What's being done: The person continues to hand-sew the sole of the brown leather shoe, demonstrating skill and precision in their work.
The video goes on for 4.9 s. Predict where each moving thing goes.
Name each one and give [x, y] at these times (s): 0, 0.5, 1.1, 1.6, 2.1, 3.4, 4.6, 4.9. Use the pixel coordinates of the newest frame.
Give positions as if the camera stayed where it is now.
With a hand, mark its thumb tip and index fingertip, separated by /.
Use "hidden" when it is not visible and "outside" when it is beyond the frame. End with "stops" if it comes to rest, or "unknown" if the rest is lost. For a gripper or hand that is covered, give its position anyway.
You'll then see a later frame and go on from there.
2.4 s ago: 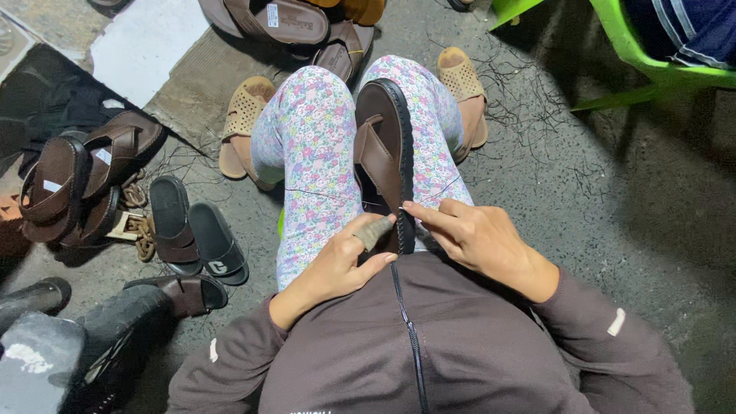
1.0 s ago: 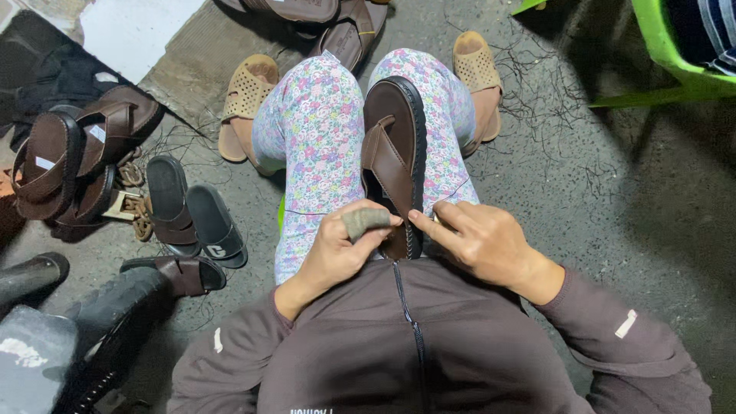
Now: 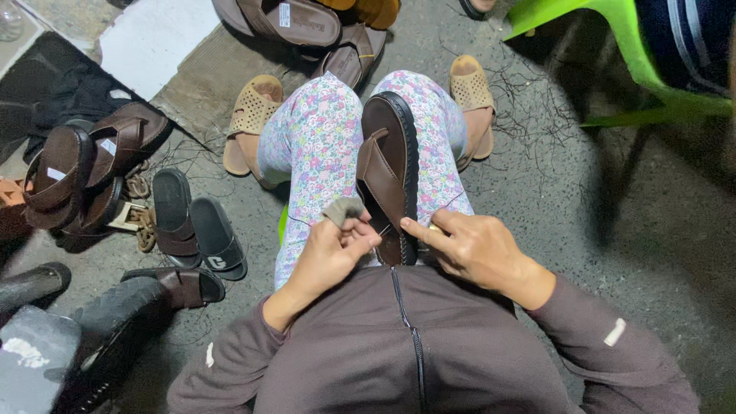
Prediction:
brown leather thong sandal: [388, 179] [394, 177] [391, 179] [391, 179] [391, 179] [399, 180] [415, 175] [414, 174]
wooden-handled sewing awl: [435, 230] [467, 247] [448, 234] [474, 237] [508, 242] [555, 192] [464, 217] [467, 216]
black sewing thread: [376, 250] [390, 238] [388, 242] [385, 239] [425, 237] hidden [435, 212] [436, 210]
left hand: [377, 241]/[370, 219] [378, 250]/[379, 236] [336, 304]/[333, 296] [368, 246]/[368, 218] [327, 213]/[351, 228] [425, 203]/[433, 161] [461, 188]/[440, 143] [462, 188]/[439, 141]
right hand: [439, 239]/[409, 224] [473, 259]/[463, 239] [443, 240]/[443, 232] [468, 274]/[459, 267] [480, 240]/[501, 209] [528, 194]/[530, 179] [440, 215]/[442, 211] [443, 212]/[444, 208]

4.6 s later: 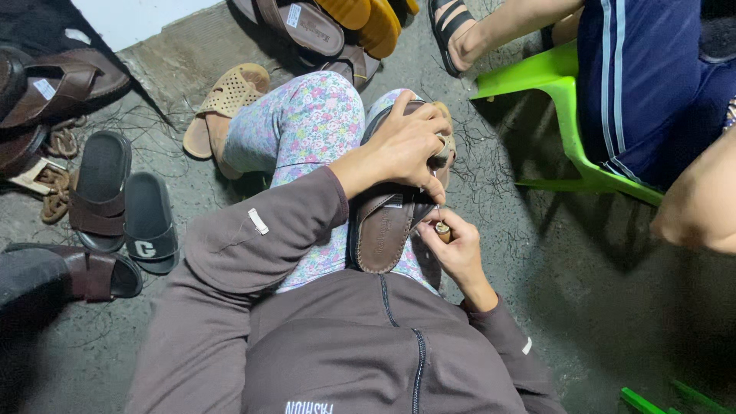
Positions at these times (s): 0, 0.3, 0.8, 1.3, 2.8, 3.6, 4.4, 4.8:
brown leather thong sandal: [397, 187] [395, 187] [397, 184] [395, 184] [396, 174] [387, 173] stops
black sewing thread: [423, 219] [424, 217] [422, 213] [309, 179] [294, 202] stops
left hand: [447, 202]/[433, 160] [448, 202]/[432, 158] [414, 192]/[410, 173] [252, 159]/[236, 154] [396, 208]/[387, 200] [386, 204]/[384, 194] [397, 226]/[376, 208] [398, 225]/[370, 210]
right hand: [420, 225]/[423, 222] [422, 224]/[424, 220] [424, 221]/[428, 222] [421, 222]/[426, 224] [427, 235]/[415, 212] [428, 236]/[408, 212] [428, 225]/[405, 210] [418, 223]/[400, 210]

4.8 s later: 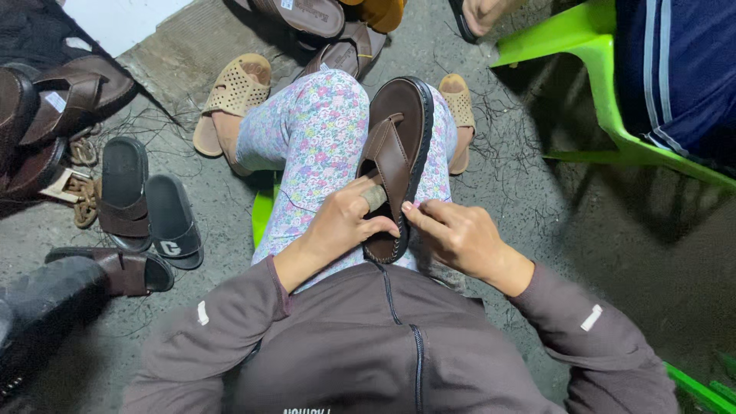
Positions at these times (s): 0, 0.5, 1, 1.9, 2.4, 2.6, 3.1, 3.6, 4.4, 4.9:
brown leather thong sandal: [394, 169] [388, 195] [388, 193] [389, 189] [395, 190] stops
wooden-handled sewing awl: hidden hidden hidden hidden [469, 271] [470, 270] [490, 267] [472, 261] [473, 240] [491, 231]
black sewing thread: [297, 205] [280, 236] [282, 242] [404, 233] [434, 244] [438, 239] [453, 250] [437, 245] [440, 233] [453, 225]
left hand: [405, 228]/[376, 212] [361, 253]/[341, 257] [371, 233]/[377, 224] [380, 240]/[377, 221] [429, 230]/[400, 202] [442, 228]/[423, 190] [445, 225]/[430, 186] [445, 224]/[430, 184] [441, 223]/[420, 188] [440, 226]/[422, 188]
right hand: [427, 224]/[406, 213] [425, 248]/[406, 236] [425, 249]/[405, 241] [449, 252]/[422, 232] [449, 279]/[448, 269] [449, 276]/[449, 270] [470, 270]/[469, 261] [447, 256]/[450, 254] [462, 237]/[459, 241] [466, 228]/[468, 232]

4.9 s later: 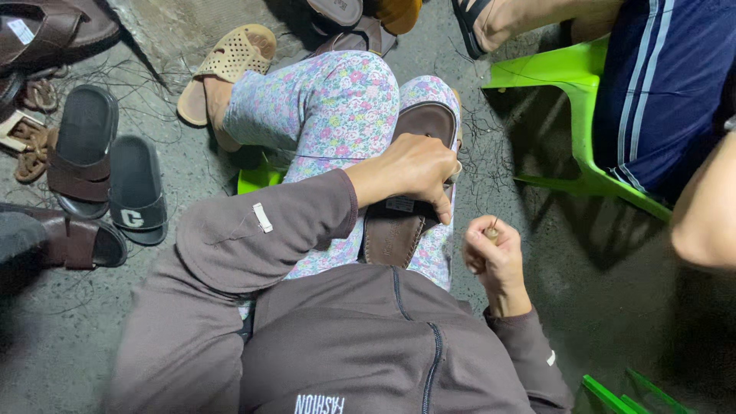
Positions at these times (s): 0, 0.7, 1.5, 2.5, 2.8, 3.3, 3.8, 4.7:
wooden-handled sewing awl: [491, 235] [455, 247] [457, 241] [481, 238] [478, 236] [483, 262] [481, 242] hidden
black sewing thread: [458, 225] [436, 223] [441, 219] [443, 219] [442, 220] [444, 231] [458, 219] [449, 225]
left hand: [449, 224]/[434, 186] [455, 215]/[438, 180] [456, 208]/[447, 178] [459, 211]/[446, 180] [450, 219]/[436, 185] [351, 200]/[338, 206] [331, 158]/[328, 157] [384, 219]/[395, 210]
right hand: [468, 230]/[468, 234] [428, 234]/[438, 224] [439, 228]/[436, 224] [456, 225]/[452, 222] [453, 224]/[452, 220] [457, 252]/[457, 235] [476, 241]/[473, 229] [473, 235]/[471, 236]

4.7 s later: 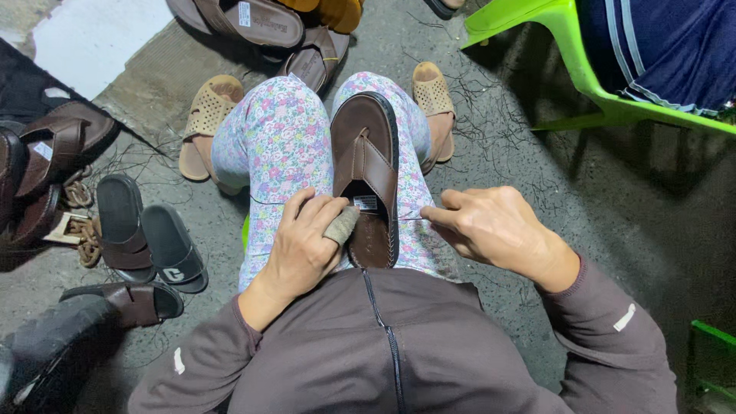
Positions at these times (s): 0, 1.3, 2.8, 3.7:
wooden-handled sewing awl: hidden [428, 232] [586, 213] [428, 213]
black sewing thread: [409, 219] [405, 219] [359, 220] [394, 220]
left hand: [343, 230]/[352, 218] [345, 232]/[348, 220] [346, 229]/[342, 219] [315, 158]/[323, 174]
right hand: [435, 222]/[437, 223] [425, 235]/[418, 223] [608, 190]/[602, 177] [403, 229]/[403, 222]

